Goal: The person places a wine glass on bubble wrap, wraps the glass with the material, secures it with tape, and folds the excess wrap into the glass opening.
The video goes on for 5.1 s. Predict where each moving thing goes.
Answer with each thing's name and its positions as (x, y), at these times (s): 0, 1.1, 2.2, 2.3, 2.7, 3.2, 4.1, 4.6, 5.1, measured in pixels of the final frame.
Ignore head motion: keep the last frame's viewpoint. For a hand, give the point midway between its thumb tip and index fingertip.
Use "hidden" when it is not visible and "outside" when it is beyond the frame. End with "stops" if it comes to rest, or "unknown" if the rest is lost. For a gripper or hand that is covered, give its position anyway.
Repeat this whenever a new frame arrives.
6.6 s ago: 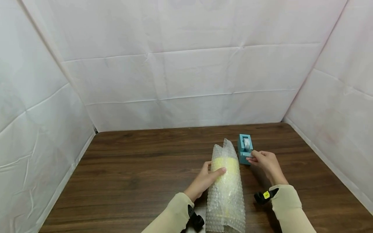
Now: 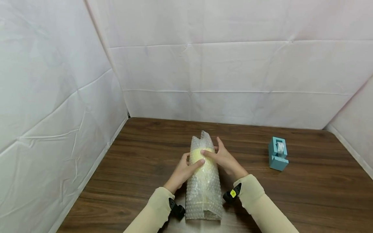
yellow wine glass: (204, 172) (204, 172) (205, 171) (206, 171) (209, 166) (213, 161) (216, 156) stops
bubble wrap sheet: (204, 178) (204, 178) (205, 177) (205, 177) (208, 171) (212, 165) (216, 160) stops
left hand: (199, 154) (199, 154) (201, 153) (202, 152) (206, 146) (209, 140) (211, 146) stops
right hand: (211, 142) (211, 145) (212, 149) (212, 148) (218, 142) (223, 135) (228, 142) (227, 144) (221, 154)

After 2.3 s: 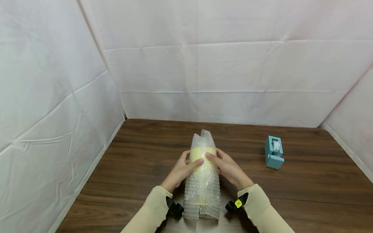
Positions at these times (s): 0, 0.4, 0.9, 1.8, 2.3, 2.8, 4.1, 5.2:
yellow wine glass: (203, 171) (206, 166) (210, 161) (212, 156) (211, 156) (211, 156) (214, 159) (215, 160)
bubble wrap sheet: (202, 177) (205, 171) (209, 165) (212, 159) (211, 159) (211, 159) (213, 164) (214, 166)
left hand: (199, 152) (202, 146) (205, 140) (207, 146) (207, 147) (207, 145) (210, 149) (210, 149)
right hand: (209, 148) (214, 141) (219, 135) (223, 142) (223, 144) (216, 154) (219, 157) (219, 149)

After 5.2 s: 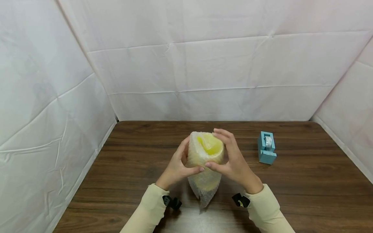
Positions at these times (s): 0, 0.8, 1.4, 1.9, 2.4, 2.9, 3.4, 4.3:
yellow wine glass: (206, 159) (206, 159) (207, 162) (207, 163) (207, 162) (206, 161) (205, 160) (203, 151)
bubble wrap sheet: (205, 166) (206, 166) (207, 169) (208, 171) (207, 170) (206, 168) (205, 167) (202, 158)
left hand: (201, 149) (201, 153) (208, 161) (203, 168) (206, 159) (201, 150) (202, 152) (201, 143)
right hand: (210, 148) (213, 145) (211, 147) (209, 149) (210, 148) (212, 146) (212, 146) (215, 140)

